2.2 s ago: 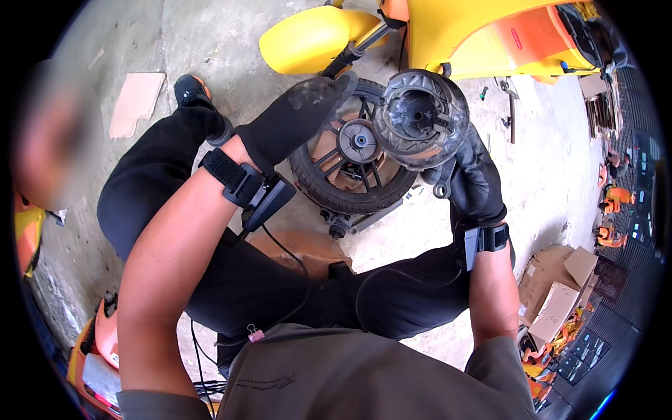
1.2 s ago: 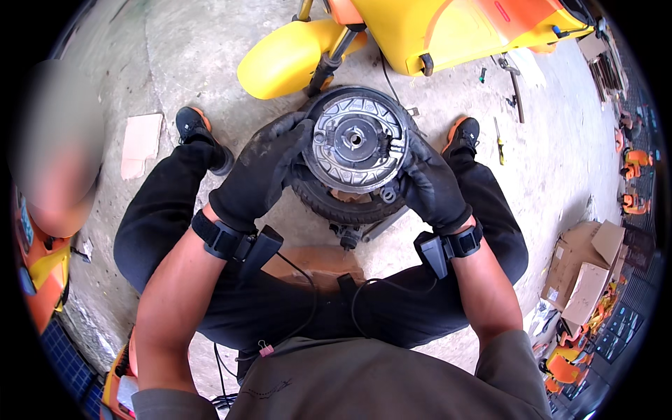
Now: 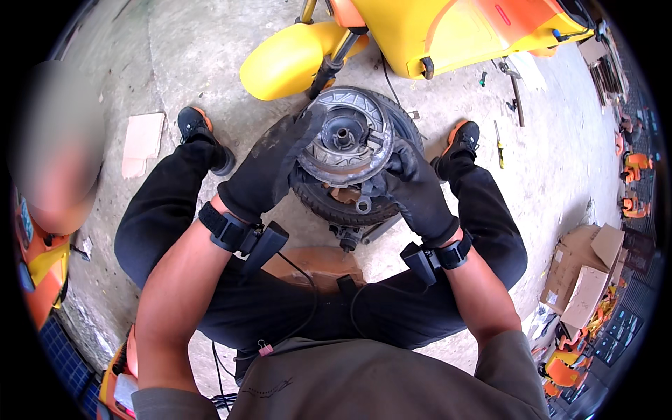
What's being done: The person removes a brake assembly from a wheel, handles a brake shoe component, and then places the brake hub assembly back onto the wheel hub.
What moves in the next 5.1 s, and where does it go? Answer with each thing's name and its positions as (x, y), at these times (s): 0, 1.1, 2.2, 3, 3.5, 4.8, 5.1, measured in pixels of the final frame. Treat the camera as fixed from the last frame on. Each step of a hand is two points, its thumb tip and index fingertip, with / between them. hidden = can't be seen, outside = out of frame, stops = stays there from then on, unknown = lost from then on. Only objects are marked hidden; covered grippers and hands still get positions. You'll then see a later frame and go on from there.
round drum brake assembly: (344, 138) (352, 121) (352, 125) (351, 131) (354, 149) (381, 142) (389, 141)
left hand: (309, 157)/(318, 117) (308, 133)/(317, 104) (310, 149)/(325, 112) (336, 163)/(345, 137) (346, 165)/(354, 153) (363, 162)/(373, 157) (365, 166)/(372, 165)
right hand: (377, 173)/(377, 138) (387, 170)/(388, 123) (392, 167)/(393, 127) (379, 179)/(375, 135) (365, 213)/(365, 136) (394, 182)/(383, 155) (387, 198)/(386, 159)

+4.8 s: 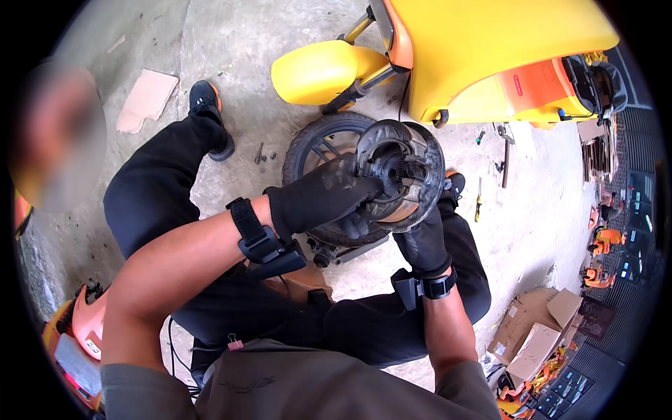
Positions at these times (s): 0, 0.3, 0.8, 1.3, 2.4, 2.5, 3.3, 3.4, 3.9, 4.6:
round drum brake assembly: (399, 173) (403, 174) (433, 174) (419, 174) (431, 184) (430, 184) (422, 182) (421, 182) (396, 183) (388, 177)
left hand: (384, 186)/(388, 184) (385, 190)/(385, 191) (374, 169)/(382, 188) (380, 177)/(390, 167) (380, 192)/(408, 160) (377, 193)/(404, 159) (351, 180)/(382, 151) (350, 178)/(382, 151) (342, 170)/(367, 140) (340, 166)/(353, 139)
right hand: (400, 211)/(394, 185) (384, 223)/(392, 189) (441, 193)/(412, 174) (433, 191)/(402, 171) (421, 207)/(397, 184) (418, 208)/(396, 184) (438, 191)/(399, 179) (440, 192)/(398, 179) (413, 215)/(393, 182) (447, 212)/(404, 192)

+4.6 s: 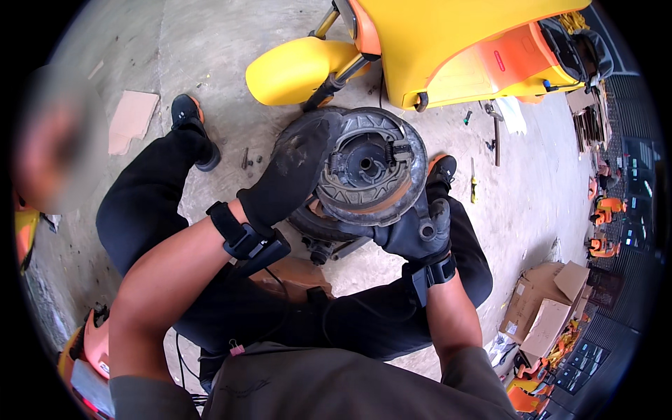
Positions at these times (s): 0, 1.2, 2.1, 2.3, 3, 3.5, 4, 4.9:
round drum brake assembly: (370, 167) (354, 168) (346, 164) (347, 162) (357, 157) (368, 159) (374, 141) (398, 162)
left hand: (320, 162)/(330, 133) (325, 130)/(352, 130) (329, 186)/(343, 145) (330, 192)/(338, 146) (326, 135)/(342, 128) (360, 182)/(362, 138) (334, 147)/(345, 130) (323, 91)/(378, 122)
right hand: (434, 196)/(387, 181) (379, 205)/(357, 174) (362, 185)/(348, 172) (365, 196)/(351, 177) (396, 181)/(369, 166) (378, 177)/(369, 157) (421, 157)/(405, 148) (429, 168)/(414, 146)

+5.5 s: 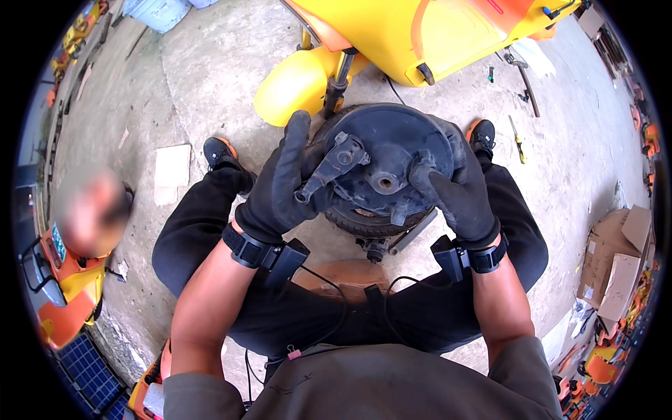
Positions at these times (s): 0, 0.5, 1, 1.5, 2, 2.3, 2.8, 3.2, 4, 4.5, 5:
left hand: (333, 182)/(322, 117) (336, 183)/(311, 118) (336, 180)/(319, 120) (326, 177)/(314, 122) (336, 181)/(321, 123) (336, 180)/(326, 126) (348, 193)/(337, 129) (339, 186)/(347, 137) (341, 191)/(343, 139) (336, 188)/(343, 140) (334, 186)/(340, 139)
right hand: (422, 175)/(418, 121) (418, 183)/(415, 119) (416, 189)/(414, 120) (412, 186)/(412, 121) (416, 177)/(409, 123) (416, 171)/(408, 125) (417, 156)/(407, 135) (418, 159)/(408, 135) (417, 168)/(407, 137) (422, 157)/(412, 130) (424, 163)/(420, 127)

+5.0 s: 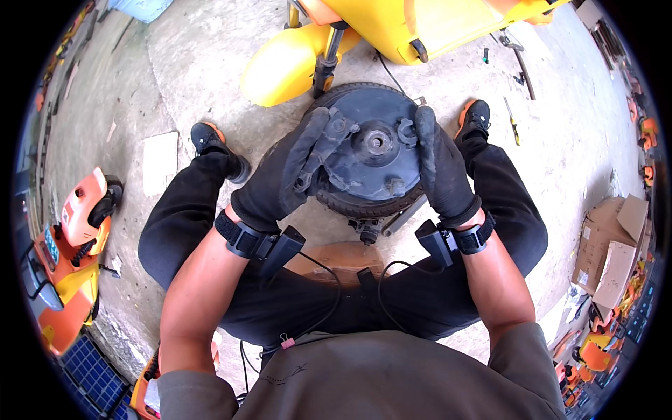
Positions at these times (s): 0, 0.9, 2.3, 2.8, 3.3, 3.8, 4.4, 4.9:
round drum brake assembly: (374, 144) (380, 143) (377, 115) (390, 111) (392, 113) (385, 119) (381, 132) (356, 136)
left hand: (324, 165)/(329, 114) (339, 165)/(342, 117) (300, 126)/(312, 107) (308, 134)/(328, 98) (316, 132)/(331, 97) (328, 133)/(336, 106) (367, 174)/(352, 103) (337, 163)/(346, 138)
right hand: (420, 139)/(415, 101) (404, 158)/(422, 100) (421, 120)/(410, 105) (416, 140)/(431, 97) (423, 130)/(432, 95) (410, 156)/(425, 102) (409, 120)/(400, 109) (431, 105)/(418, 104)

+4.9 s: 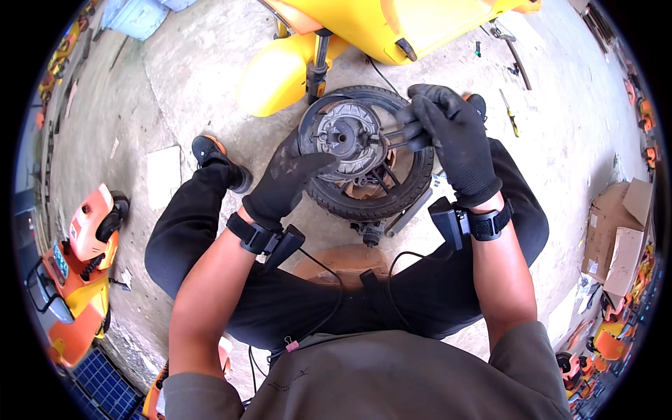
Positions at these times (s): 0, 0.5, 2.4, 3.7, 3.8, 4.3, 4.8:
round drum brake assembly: (345, 140) (354, 152) (356, 154) (355, 142) (353, 142) (356, 149) (351, 157)
left hand: (329, 167)/(337, 142) (313, 178)/(329, 169) (359, 153)/(344, 130) (355, 141)/(340, 116) (352, 141)/(337, 115) (335, 147)/(347, 123) (333, 151)/(344, 128)
right hand: (417, 103)/(405, 103) (386, 136)/(386, 104) (375, 150)/(383, 130) (368, 139)/(382, 129) (365, 140)/(379, 131) (372, 126)/(377, 127) (354, 144)/(360, 127)

